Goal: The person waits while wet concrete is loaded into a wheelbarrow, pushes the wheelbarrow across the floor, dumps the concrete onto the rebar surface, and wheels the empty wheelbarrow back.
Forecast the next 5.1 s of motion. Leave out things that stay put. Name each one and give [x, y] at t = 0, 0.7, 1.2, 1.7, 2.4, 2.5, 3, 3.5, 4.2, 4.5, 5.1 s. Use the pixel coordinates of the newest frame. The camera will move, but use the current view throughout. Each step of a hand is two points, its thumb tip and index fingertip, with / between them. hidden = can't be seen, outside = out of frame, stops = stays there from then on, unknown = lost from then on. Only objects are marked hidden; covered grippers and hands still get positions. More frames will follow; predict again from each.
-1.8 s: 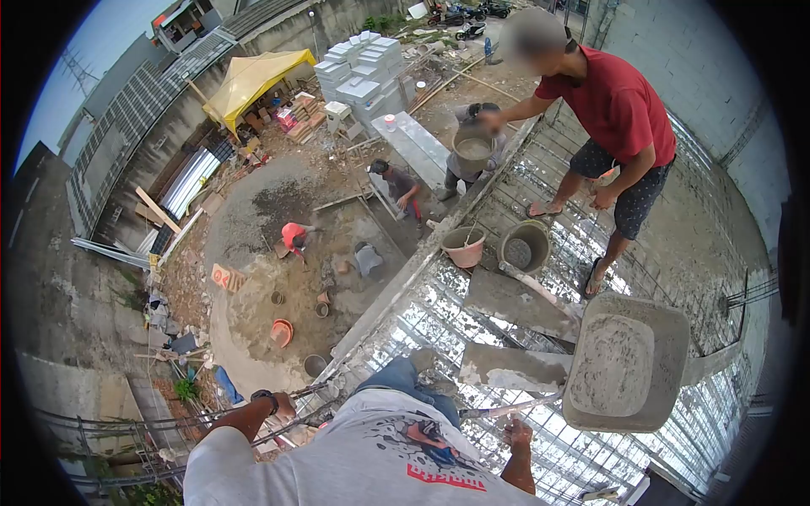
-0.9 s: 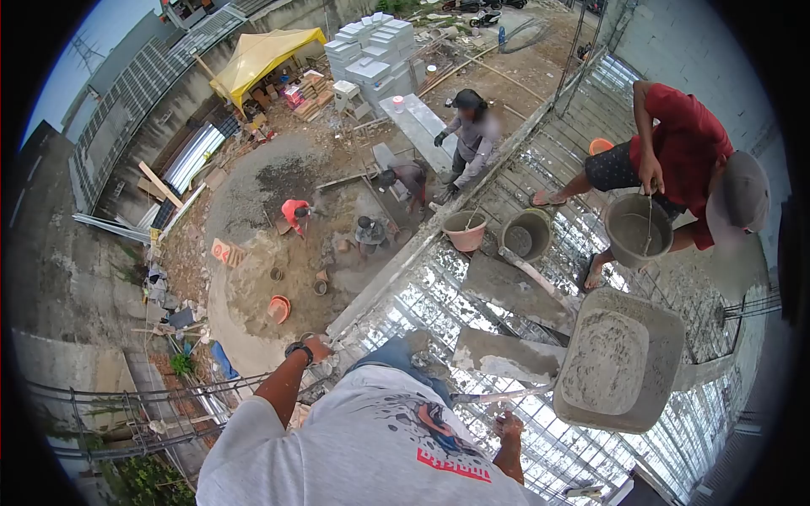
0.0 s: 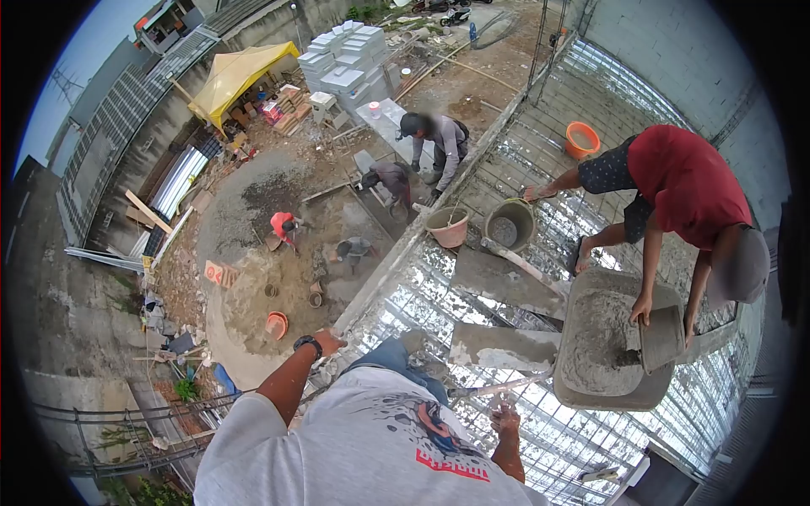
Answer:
concrete-coated wheelbarrow with red handles: [615, 342] [617, 337] [612, 319] [615, 327] [605, 342] [606, 343] [613, 341] [609, 337] [615, 336] [622, 342] [616, 333]
left hand: [345, 346]/[340, 338] [359, 338]/[353, 325] [348, 314]/[346, 305] [377, 266]/[371, 259] [343, 360]/[327, 356] [341, 356]/[334, 351] [350, 351]/[346, 340] [356, 329]/[360, 324] [361, 339]/[360, 327] [373, 324]/[379, 322] [493, 246]/[500, 228]
right hand: [504, 403]/[499, 408] [498, 408]/[495, 412] [506, 353]/[503, 361] [494, 394]/[492, 397] [520, 357]/[518, 363] [508, 369]/[506, 374] [493, 409]/[494, 415] [499, 394]/[496, 398] [498, 391]/[494, 398] [493, 393]/[487, 397] [459, 378]/[455, 395]

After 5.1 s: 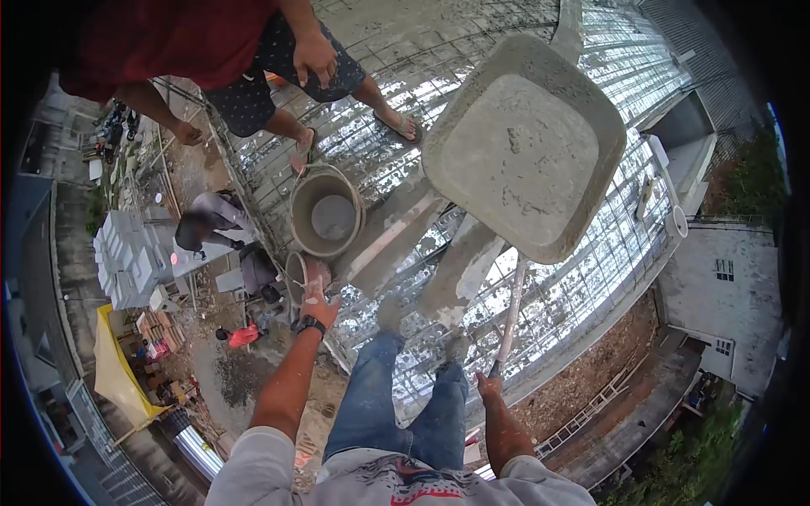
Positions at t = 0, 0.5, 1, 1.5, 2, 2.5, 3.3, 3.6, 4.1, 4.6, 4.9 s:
concrete-coated wheelbarrow with red handles: [523, 152] [513, 156] [491, 198] [491, 235] [481, 248] [468, 284] [486, 234] [521, 175] [532, 193] [546, 161] [544, 163]
left hand: [339, 302]/[320, 280] [343, 283]/[336, 272] [371, 353]/[339, 351] [385, 467]/[385, 473] [405, 488]/[401, 488] [414, 489]/[407, 490] [411, 471]/[408, 470] [410, 472]/[407, 471] [378, 443]/[375, 443] [433, 412]/[423, 403] [416, 413]/[406, 406]
right hand: [477, 373]/[494, 378] [488, 355]/[487, 366] [487, 355]/[488, 365] [494, 348]/[499, 353] [494, 355]/[502, 353] [475, 375]/[489, 372] [492, 360]/[499, 359] [499, 346]/[506, 342] [480, 380]/[501, 370] [479, 377]/[499, 369] [497, 370]/[486, 372]

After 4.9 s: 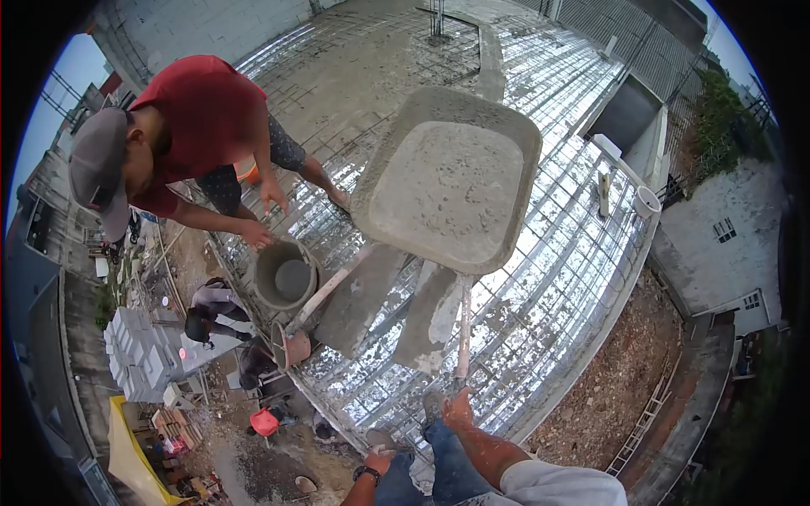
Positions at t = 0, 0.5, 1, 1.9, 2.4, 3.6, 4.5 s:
concrete-coated wheelbarrow with red handles: [445, 182] [429, 187] [438, 185] [425, 191] [424, 192] [437, 183] [447, 180]
left hand: [393, 450]/[385, 446] [369, 455]/[362, 449] [321, 471]/[317, 468] [333, 456]/[327, 449] [330, 466]/[324, 460] [321, 445]/[317, 438] [384, 437]/[375, 428]
right hand: [461, 388]/[454, 395] [446, 400]/[464, 392] [470, 395]/[483, 380] [456, 396]/[474, 382] [451, 398]/[476, 383] [448, 400]/[470, 389] [444, 401]/[467, 388]

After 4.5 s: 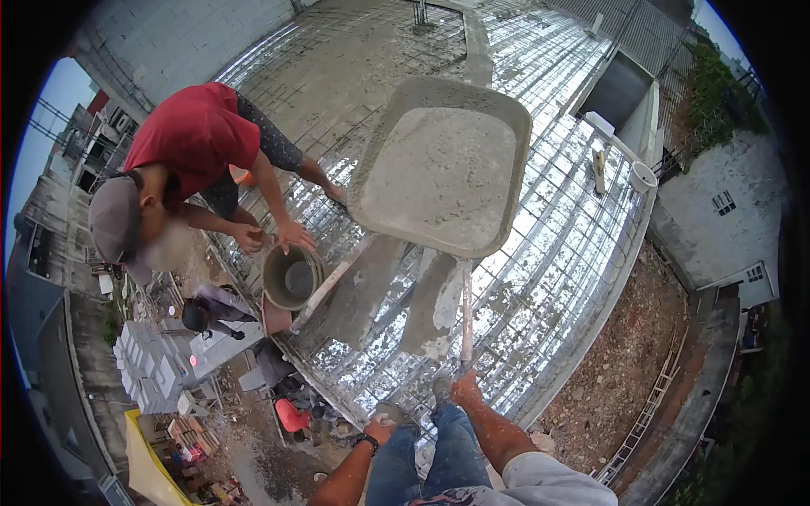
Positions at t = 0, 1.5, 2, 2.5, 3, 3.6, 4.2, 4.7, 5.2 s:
concrete-coated wheelbarrow with red handles: [439, 168] [443, 167] [436, 170] [434, 171] [408, 188] [411, 188] [438, 173] [428, 169] [431, 163]
left hand: [395, 425]/[386, 417] [379, 422]/[369, 418] [357, 394]/[349, 393] [328, 387]/[323, 389] [345, 419]/[342, 421] [357, 440]/[355, 442] [324, 383]/[308, 379] [312, 325]/[291, 316] [311, 324]/[293, 315]
right hand: [452, 385]/[473, 372] [450, 387]/[469, 371] [454, 388]/[459, 386] [464, 386]/[479, 379] [457, 381]/[467, 387] [459, 382]/[466, 384] [457, 393]/[463, 392] [450, 382]/[471, 375] [454, 384]/[473, 377]

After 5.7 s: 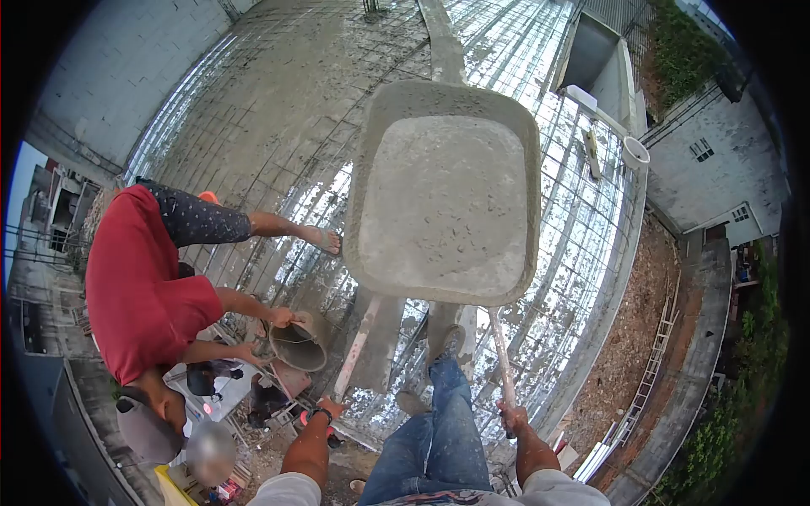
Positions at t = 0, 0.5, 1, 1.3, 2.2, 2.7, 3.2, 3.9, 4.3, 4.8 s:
concrete-coated wheelbarrow with red handles: [440, 195] [446, 171] [444, 129] [444, 100] [452, 21] outside outside outside outside outside
left hand: [348, 406]/[325, 397] [338, 402]/[324, 397] [332, 334]/[315, 334] [328, 264]/[308, 273] [391, 99]/[372, 111] [415, 42]/[400, 53] [417, 1]/[406, 8] outside outside outside
right hand: [498, 404]/[504, 414] [519, 382]/[526, 395] [519, 320]/[525, 328] [514, 263]/[519, 273] [532, 83]/[542, 90] [514, 30]/[524, 37] outside outside outside outside

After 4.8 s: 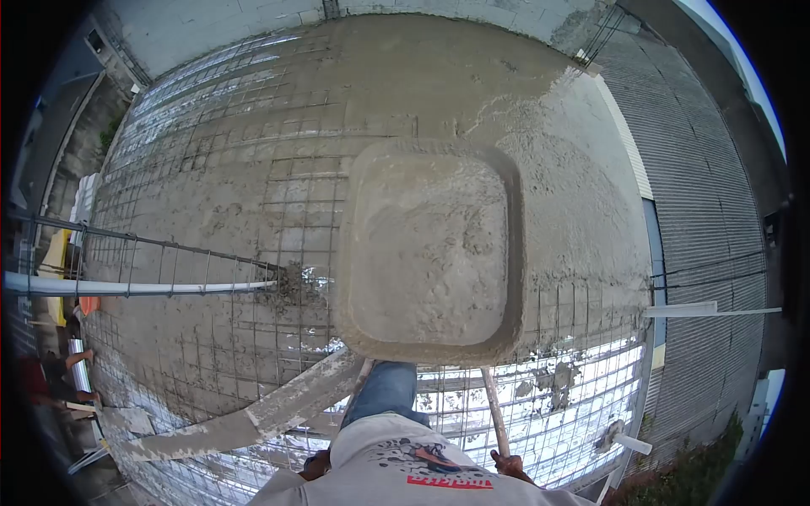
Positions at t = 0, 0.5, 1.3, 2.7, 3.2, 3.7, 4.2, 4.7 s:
concrete-coated wheelbarrow with red handles: [430, 252] [438, 149] outside outside outside outside outside outside
left hand: [329, 449]/[321, 447] [403, 369]/[395, 371] [430, 19]/[412, 29] outside outside unknown
right hand: [491, 454]/[497, 466] [556, 300]/[566, 310] outside outside outside outside unknown

